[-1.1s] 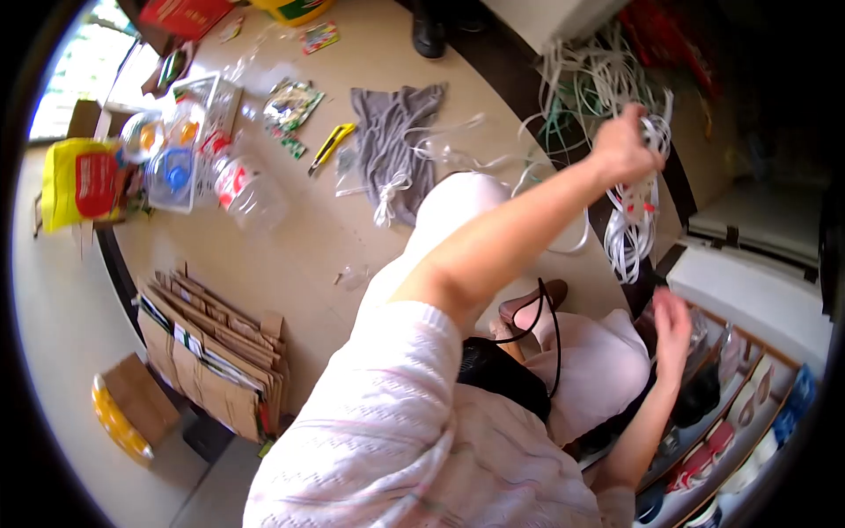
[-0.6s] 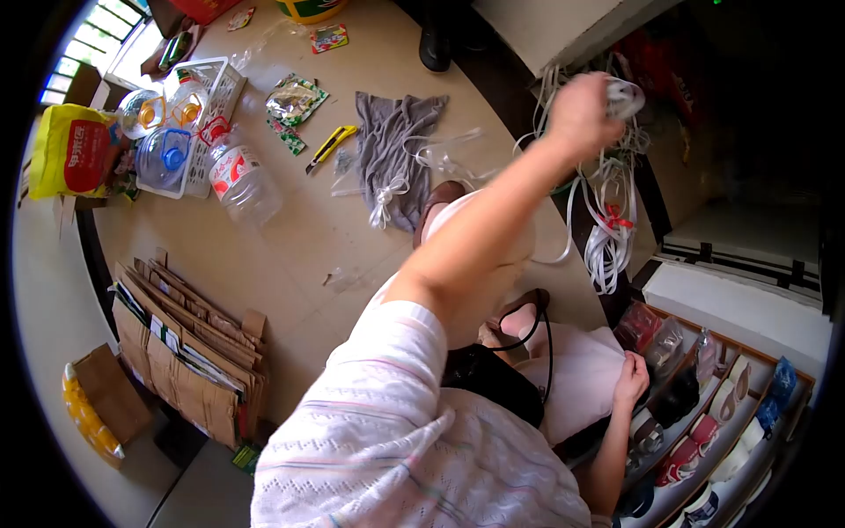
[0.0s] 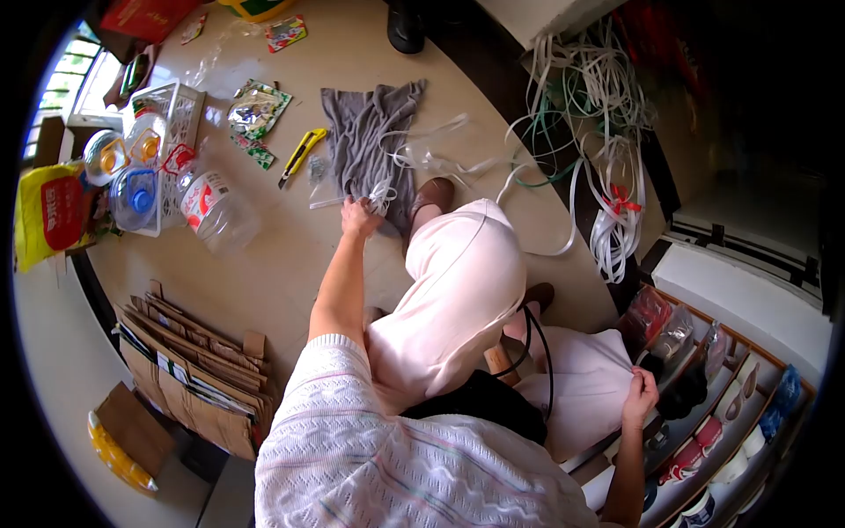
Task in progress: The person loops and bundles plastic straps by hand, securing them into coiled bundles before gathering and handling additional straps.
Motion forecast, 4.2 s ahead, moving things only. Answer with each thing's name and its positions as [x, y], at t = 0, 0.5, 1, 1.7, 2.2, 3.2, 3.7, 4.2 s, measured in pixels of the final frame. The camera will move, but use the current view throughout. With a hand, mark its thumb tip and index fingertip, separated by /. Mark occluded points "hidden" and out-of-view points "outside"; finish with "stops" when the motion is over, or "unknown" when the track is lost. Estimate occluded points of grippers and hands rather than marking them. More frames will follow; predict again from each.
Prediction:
small white strap bundle: [380, 198] [348, 232] [338, 261] [338, 261] [338, 261] [338, 261] [338, 261] hidden
loose white plastic strap: [429, 153] [429, 153] [435, 146] [455, 140] [469, 167] [597, 340] [640, 485] outside
left hand: [380, 221]/[368, 201] [366, 252]/[350, 234] [422, 168]/[413, 149] [427, 160]/[436, 144] [448, 171]/[438, 173] [552, 359]/[551, 355] [585, 504]/[590, 491] outside
right hand: [639, 375]/[636, 371] [636, 382]/[633, 379] [632, 387]/[630, 384] [625, 399]/[624, 396] [627, 393]/[627, 391] outside outside outside

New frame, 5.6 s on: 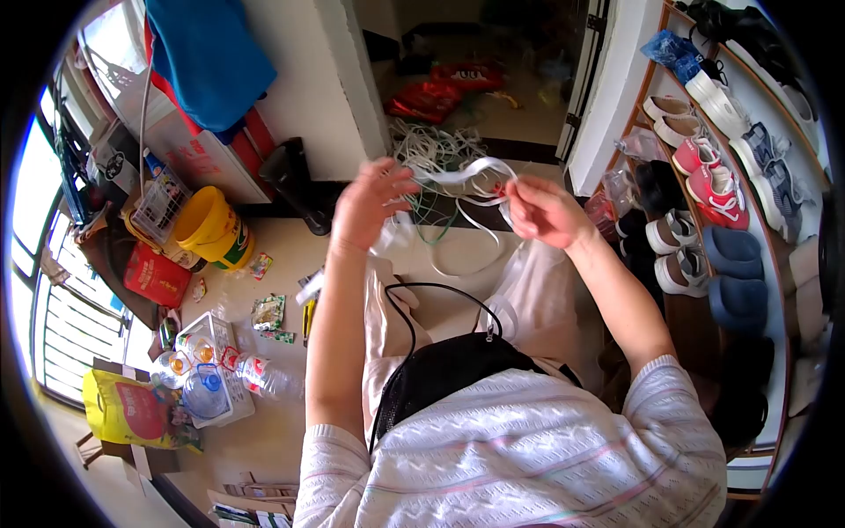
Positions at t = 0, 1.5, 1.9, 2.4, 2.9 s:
loose white plastic strap: [456, 176] [443, 175] [458, 190] [464, 173] [486, 203]
left hand: [375, 170]/[397, 166] [409, 146]/[408, 145] [333, 179]/[335, 180] [434, 198]/[441, 206] [487, 246]/[495, 249]
right hand: [525, 184]/[513, 193] [514, 184]/[481, 203] [655, 212]/[623, 216] [523, 148]/[510, 153] [475, 126]/[466, 136]

